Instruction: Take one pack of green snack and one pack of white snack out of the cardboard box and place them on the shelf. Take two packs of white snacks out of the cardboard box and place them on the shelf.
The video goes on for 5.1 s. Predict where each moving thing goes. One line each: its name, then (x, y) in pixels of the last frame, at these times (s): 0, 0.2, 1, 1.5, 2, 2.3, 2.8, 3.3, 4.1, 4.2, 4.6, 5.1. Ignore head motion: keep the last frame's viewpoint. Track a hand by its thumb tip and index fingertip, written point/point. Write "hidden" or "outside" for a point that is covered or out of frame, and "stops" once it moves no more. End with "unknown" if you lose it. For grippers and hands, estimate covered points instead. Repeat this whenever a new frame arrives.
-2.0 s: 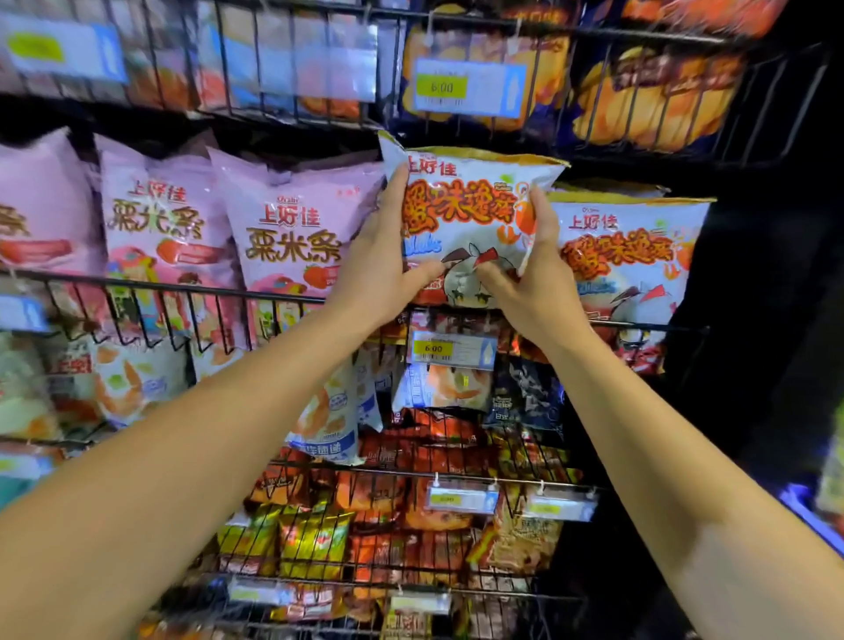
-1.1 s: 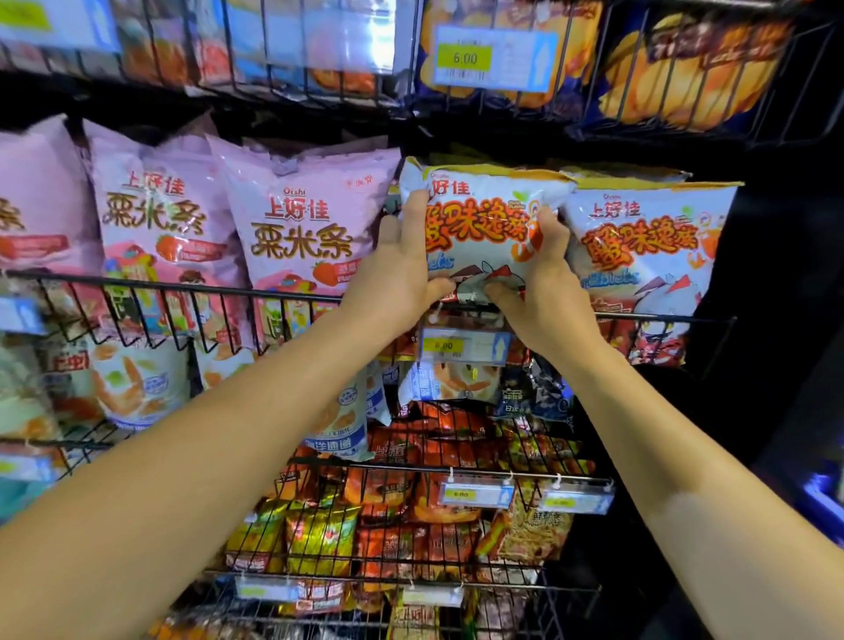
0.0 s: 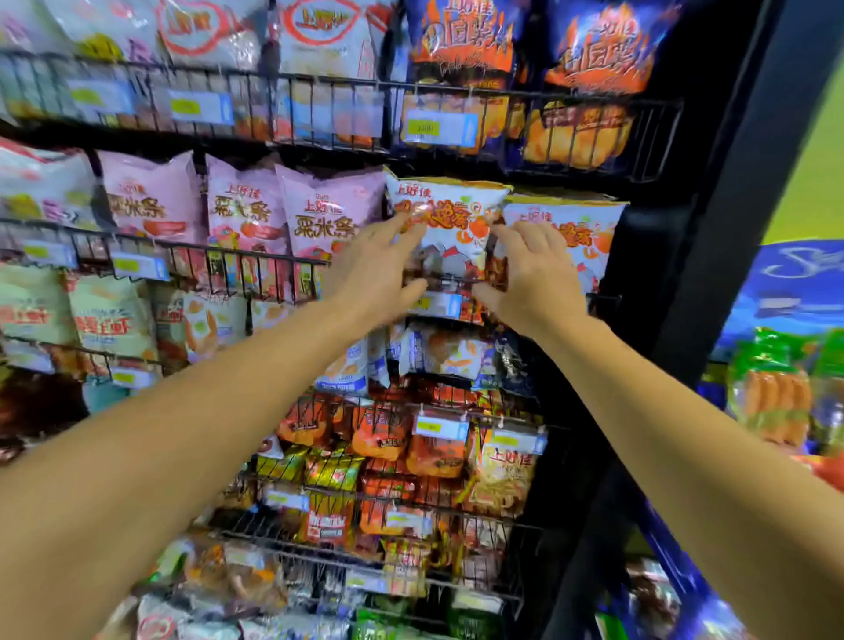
left hand: (420, 280)/(417, 221) (454, 370)/(449, 304) outside unknown
right hand: (474, 288)/(501, 230) (532, 380)/(558, 308) unknown

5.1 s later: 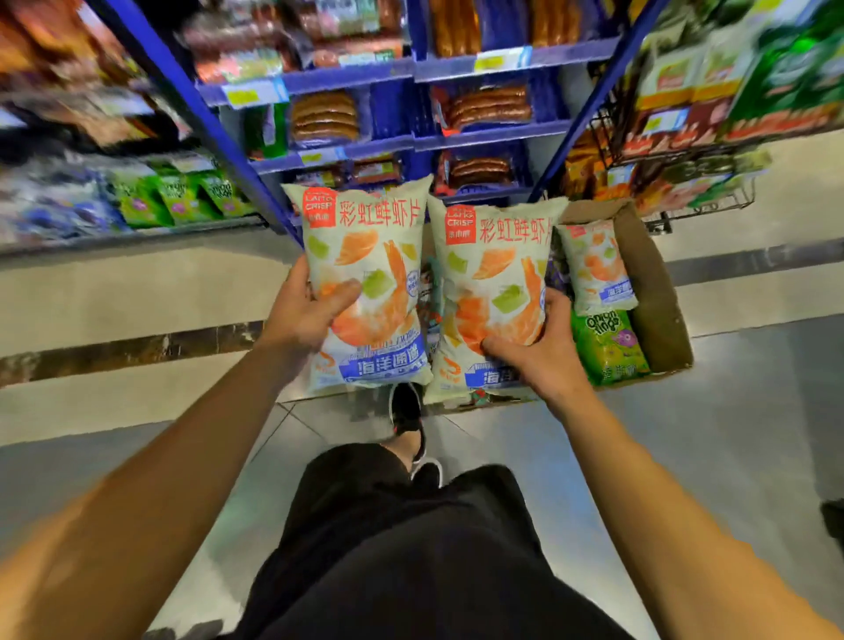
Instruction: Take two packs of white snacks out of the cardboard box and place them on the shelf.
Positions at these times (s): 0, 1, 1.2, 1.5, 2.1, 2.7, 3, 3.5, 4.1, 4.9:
white shrimp chips bag: (367, 284) outside outside outside outside outside outside outside outside outside
white shrimp chips bag: (491, 297) outside outside outside outside outside hidden outside outside outside
left hand: (354, 288)/(343, 256) outside outside outside outside outside outside outside outside outside
right hand: (476, 341)/(527, 292) outside outside outside outside unknown

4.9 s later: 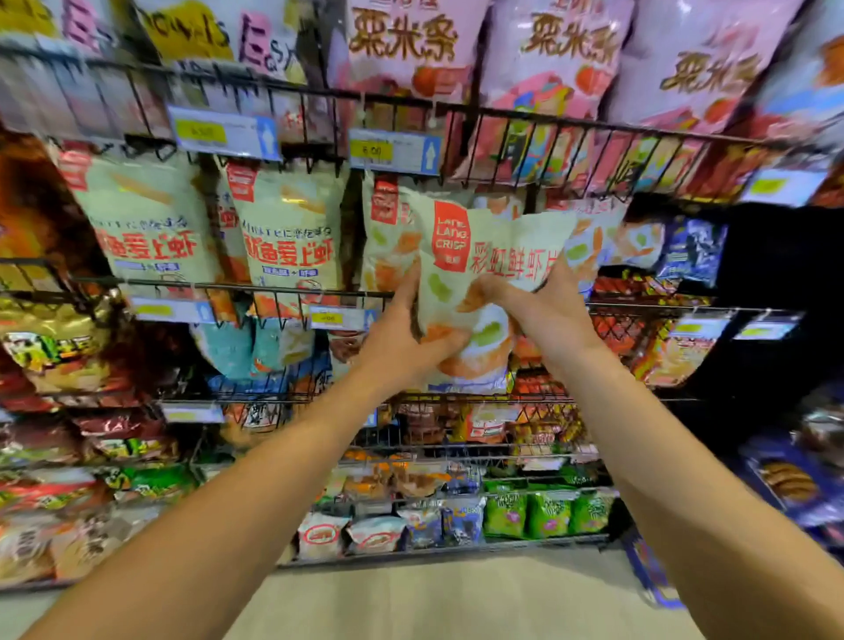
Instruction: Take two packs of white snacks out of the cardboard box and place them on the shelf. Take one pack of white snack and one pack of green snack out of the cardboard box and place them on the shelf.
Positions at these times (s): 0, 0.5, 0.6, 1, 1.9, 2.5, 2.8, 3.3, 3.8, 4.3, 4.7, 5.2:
white shrimp chips bag: (475, 284) (567, 219) (548, 225) (507, 248) (519, 251) stops
left hand: (474, 327)/(427, 259) (466, 332)/(450, 277) (464, 338)/(452, 280) (456, 353)/(447, 291) (468, 344)/(447, 289) (762, 515)/(750, 451) outside outside outside outside outside outside
right hand: (472, 281)/(497, 255) (573, 243)/(618, 202) (552, 243)/(592, 210) (510, 254)/(540, 229) (509, 273)/(525, 208) (813, 573)/(814, 507) outside outside outside outside outside outside

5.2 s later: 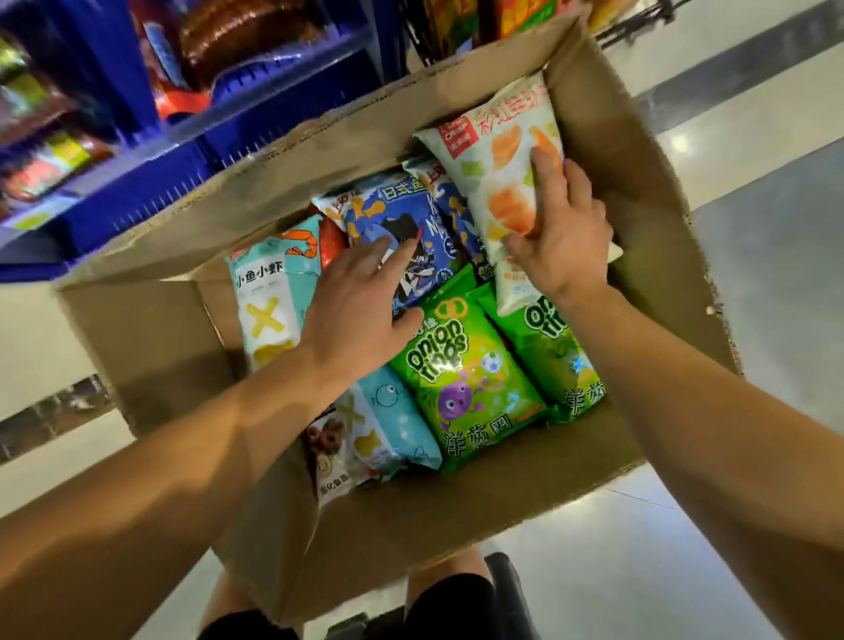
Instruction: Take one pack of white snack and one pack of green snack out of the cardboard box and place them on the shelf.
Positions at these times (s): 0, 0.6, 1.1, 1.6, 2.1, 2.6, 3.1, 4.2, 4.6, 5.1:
white shrimp chips bag: (512, 185) (346, 346) (334, 362) outside hidden hidden hidden hidden hidden hidden
green onion rings bag: (462, 373) (462, 373) (447, 364) outside hidden hidden hidden hidden hidden hidden
left hand: (417, 307)/(402, 243) (355, 339)/(321, 311) (337, 359)/(310, 328) outside unknown
right hand: (507, 238)/(538, 149) (405, 385)/(441, 333) (434, 378)/(481, 329) outside/(406, 600) unknown

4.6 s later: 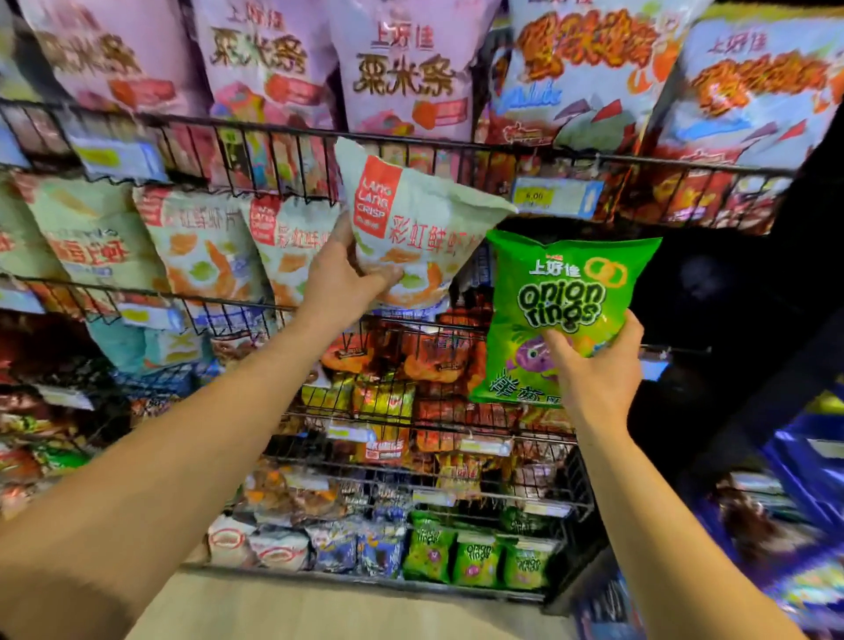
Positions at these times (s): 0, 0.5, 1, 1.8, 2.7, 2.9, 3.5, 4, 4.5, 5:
white shrimp chips bag: (411, 231) (405, 258) (391, 263) (392, 260) (394, 270) stops
green onion rings bag: (559, 317) (534, 315) (534, 310) (545, 311) (599, 283) (560, 285) (530, 263) (533, 259) (532, 257) (514, 255)
left hand: (398, 271)/(378, 221) (393, 286)/(369, 244) (393, 280)/(348, 230) (427, 272)/(406, 232) (510, 341)/(494, 292) (504, 343)/(495, 305) (498, 346)/(486, 311) (496, 343)/(479, 321) stops
right hand: (553, 330)/(609, 309) (526, 324)/(577, 303) (526, 322)/(580, 297) (542, 327)/(594, 295) (608, 314)/(646, 281) (573, 308)/(602, 276) (527, 254)/(564, 255) (541, 266)/(590, 244) (516, 291)/(515, 229) (504, 286)/(501, 226)

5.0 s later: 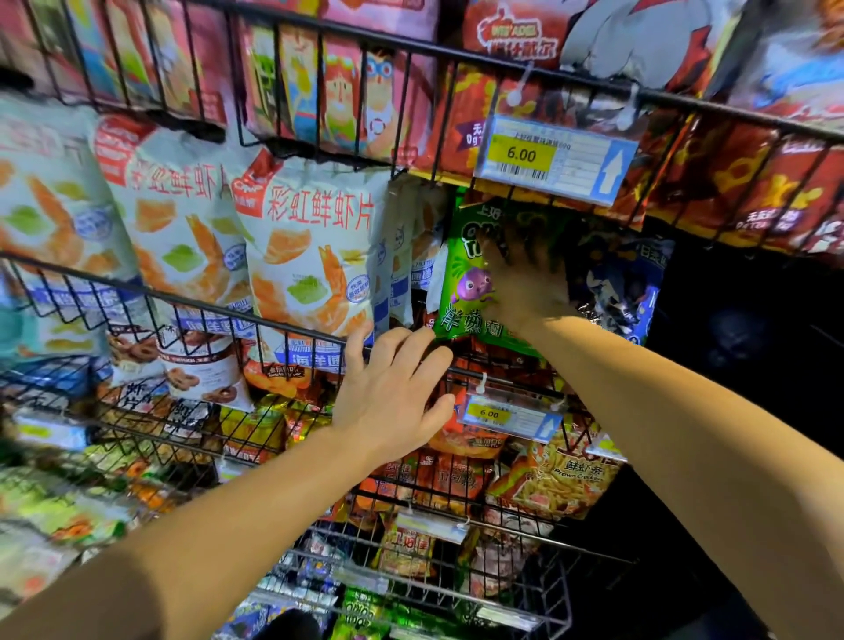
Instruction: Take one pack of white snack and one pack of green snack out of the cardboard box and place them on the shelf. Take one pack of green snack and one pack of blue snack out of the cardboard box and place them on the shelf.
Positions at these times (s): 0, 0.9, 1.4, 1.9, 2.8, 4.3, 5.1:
left hand: (444, 387)/(435, 354) (447, 397)/(451, 333) (463, 504)/(462, 394) unknown
right hand: (480, 310)/(485, 230) (459, 319)/(474, 227) (532, 482)/(555, 357) unknown

